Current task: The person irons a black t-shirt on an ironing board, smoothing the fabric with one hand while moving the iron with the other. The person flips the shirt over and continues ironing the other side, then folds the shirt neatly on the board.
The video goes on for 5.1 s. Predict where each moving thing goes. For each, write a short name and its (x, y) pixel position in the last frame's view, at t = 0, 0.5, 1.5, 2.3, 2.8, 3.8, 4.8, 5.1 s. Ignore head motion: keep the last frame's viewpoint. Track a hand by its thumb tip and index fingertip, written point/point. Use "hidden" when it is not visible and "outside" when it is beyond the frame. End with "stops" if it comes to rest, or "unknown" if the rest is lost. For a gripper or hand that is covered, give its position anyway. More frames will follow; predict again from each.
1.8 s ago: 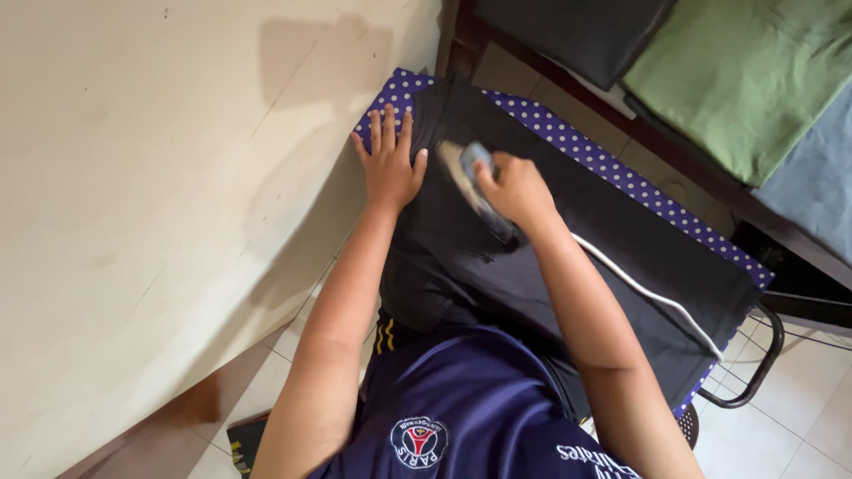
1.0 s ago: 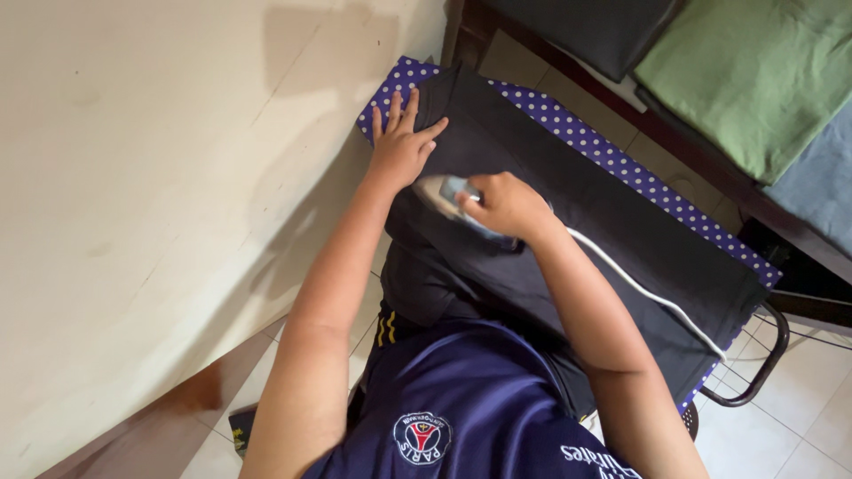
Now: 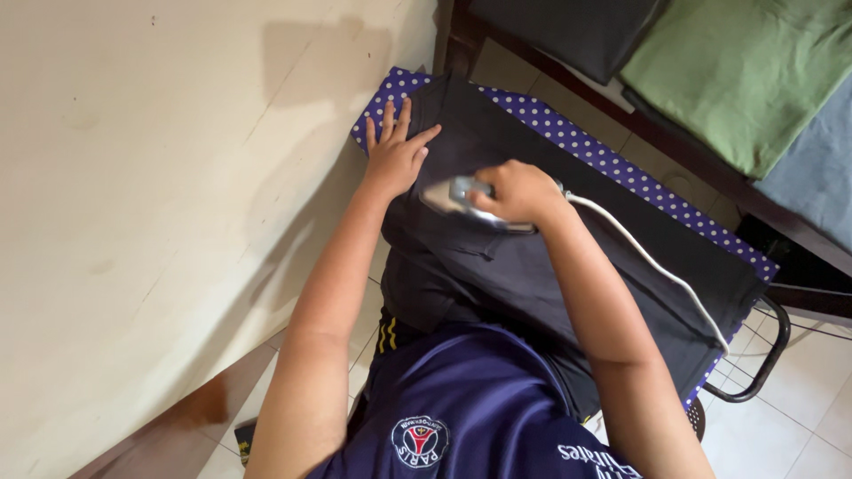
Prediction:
clothes iron with blue-grey handle: (485, 204) (477, 198) (482, 161) (508, 145) (499, 132) (495, 116) (517, 159) (524, 168)
left hand: (424, 151)/(438, 129) (419, 157)/(438, 127) (423, 186)/(422, 108) (448, 135)/(440, 102) (447, 137)/(430, 100) (440, 141)/(440, 96) (426, 140)/(442, 102) (426, 140)/(442, 102)
right hand: (471, 196)/(483, 191) (463, 189)/(475, 184) (480, 131)/(491, 139) (511, 113)/(524, 121) (497, 93)/(507, 102) (489, 73)/(500, 87) (513, 130)/(518, 131) (520, 139)/(526, 140)

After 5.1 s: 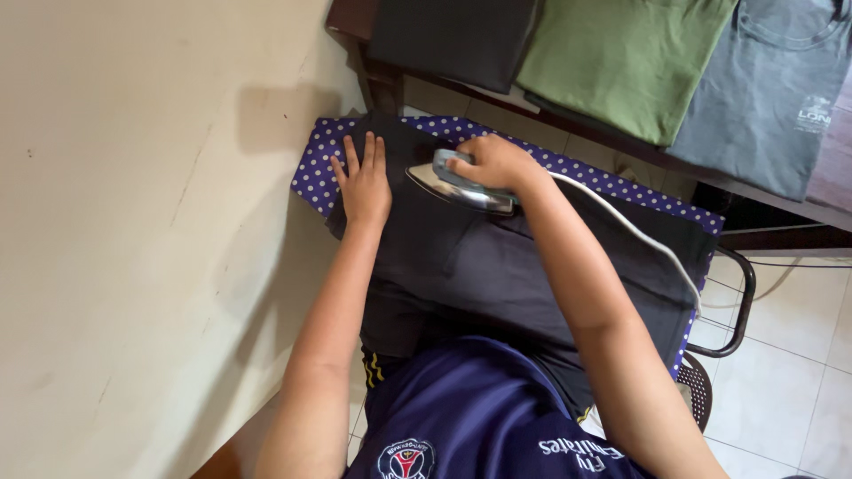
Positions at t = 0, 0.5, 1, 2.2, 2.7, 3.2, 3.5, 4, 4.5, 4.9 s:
clothes iron with blue-grey handle: (465, 182) (488, 185) (506, 190) (536, 204) (523, 205) (535, 207) (581, 234) (593, 250) (580, 243) (564, 242)
left hand: (371, 175)/(376, 136) (373, 175)/(377, 138) (462, 172)/(455, 141) (492, 200)/(473, 154) (472, 194)/(460, 148) (491, 201)/(482, 158) (495, 207)/(484, 159) (491, 205)/(478, 159) (505, 198)/(518, 177) (490, 189)/(501, 160)
right hand: (452, 158)/(462, 155) (479, 160)/(493, 164) (498, 169)/(510, 173) (533, 185)/(548, 196) (510, 182)/(520, 184) (533, 180)/(543, 186) (582, 212)/(591, 218) (592, 238)/(603, 243) (571, 236)/(584, 237) (555, 225)/(567, 229)

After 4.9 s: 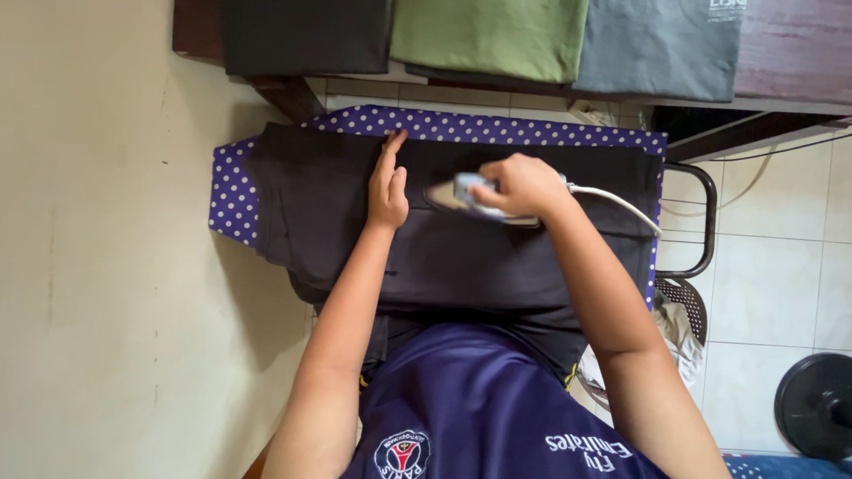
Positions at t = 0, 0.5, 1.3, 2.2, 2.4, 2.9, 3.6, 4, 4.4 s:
clothes iron with blue-grey handle: (489, 200) (491, 177) (581, 192) (559, 211) (544, 198) (518, 197) (547, 187) (570, 182) (588, 204)
left hand: (399, 169)/(402, 134) (448, 187)/(436, 139) (480, 193)/(458, 149) (475, 191)/(472, 158) (466, 186)/(468, 157) (430, 164)/(451, 145) (484, 192)/(481, 146) (491, 199)/(489, 153) (494, 207)/(491, 154)
right hand: (472, 186)/(490, 185) (476, 149)/(496, 158) (577, 171)/(593, 181) (548, 206)/(557, 198) (534, 193)/(551, 191) (506, 194)/(522, 189) (539, 169)/(556, 175) (564, 165)/(581, 174) (586, 187)/(598, 192)

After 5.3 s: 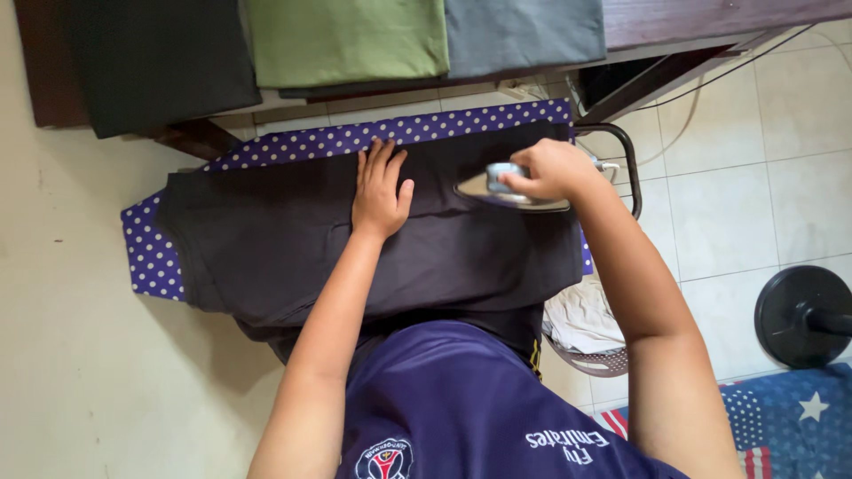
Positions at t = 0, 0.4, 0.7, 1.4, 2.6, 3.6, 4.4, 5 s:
clothes iron with blue-grey handle: (518, 186) (496, 185) (484, 196) (450, 187) (404, 205) (427, 178) (544, 188) (521, 170)
left hand: (410, 181)/(403, 151) (394, 176)/(394, 150) (380, 174)/(387, 149) (342, 173)/(358, 144) (300, 188)/(312, 160) (360, 202)/(352, 163) (470, 194)/(459, 151) (476, 186)/(458, 138)
right hand: (502, 178)/(519, 172) (480, 181)/(503, 177) (465, 190)/(488, 186) (433, 186)/(455, 180) (383, 199)/(401, 191) (410, 154)/(435, 160) (535, 178)/(549, 183) (508, 146)/(522, 151)

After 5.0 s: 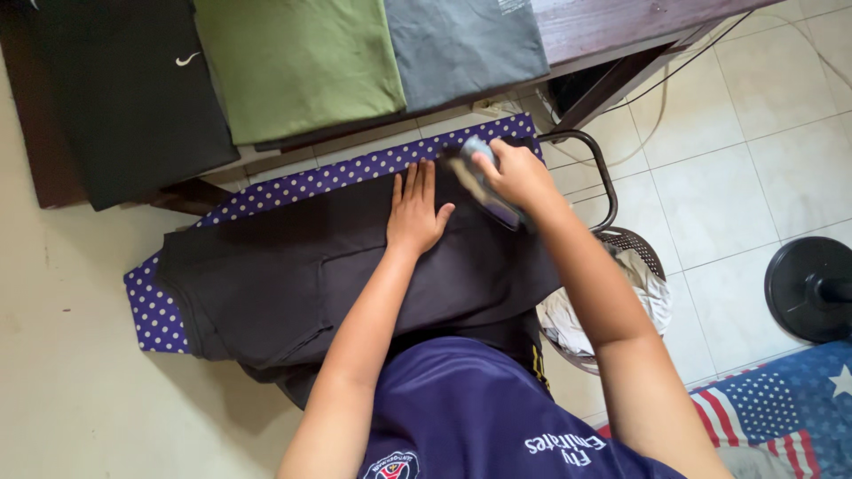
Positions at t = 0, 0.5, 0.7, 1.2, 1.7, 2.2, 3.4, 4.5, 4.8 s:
clothes iron with blue-grey handle: (490, 184) (513, 201) (527, 189) (503, 182) (545, 181) (608, 135) (594, 171) (607, 185) (607, 185)
left hand: (453, 204)/(428, 161) (462, 222)/(442, 167) (462, 222)/(441, 167) (461, 220)/(441, 167) (463, 219)/(441, 166) (463, 216)/(440, 164) (535, 250)/(530, 200) (529, 243)/(526, 202) (469, 269)/(462, 238)
right hand: (472, 163)/(489, 164) (508, 174)/(518, 178) (522, 156)/(529, 165) (494, 146)/(505, 156) (550, 137)/(552, 152) (629, 130)/(629, 134) (593, 187)/(586, 198) (610, 187)/(650, 170) (451, 213)/(447, 210)

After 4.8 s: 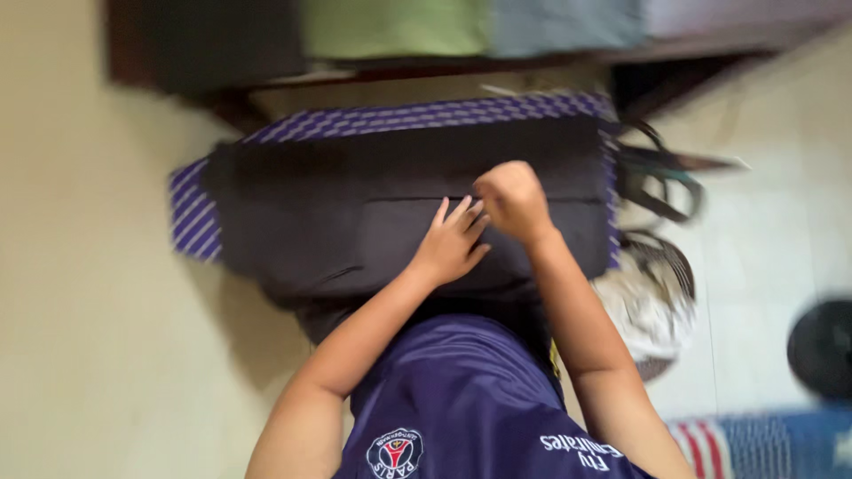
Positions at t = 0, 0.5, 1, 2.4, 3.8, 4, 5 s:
black t-shirt: (410, 217) (426, 232) (392, 232) (411, 220) stops
left hand: (487, 249)/(487, 217) (334, 256)/(335, 245) (329, 265)/(323, 252) (258, 163)/(254, 181) (349, 171)/(315, 138) (351, 192)/(308, 158) (274, 151)/(232, 131)
right hand: (484, 186)/(481, 182) (380, 267)/(362, 260) (338, 250)/(330, 246) (336, 178)/(326, 159) (348, 200)/(332, 164) (342, 198)/(324, 156) (365, 191)/(364, 145)

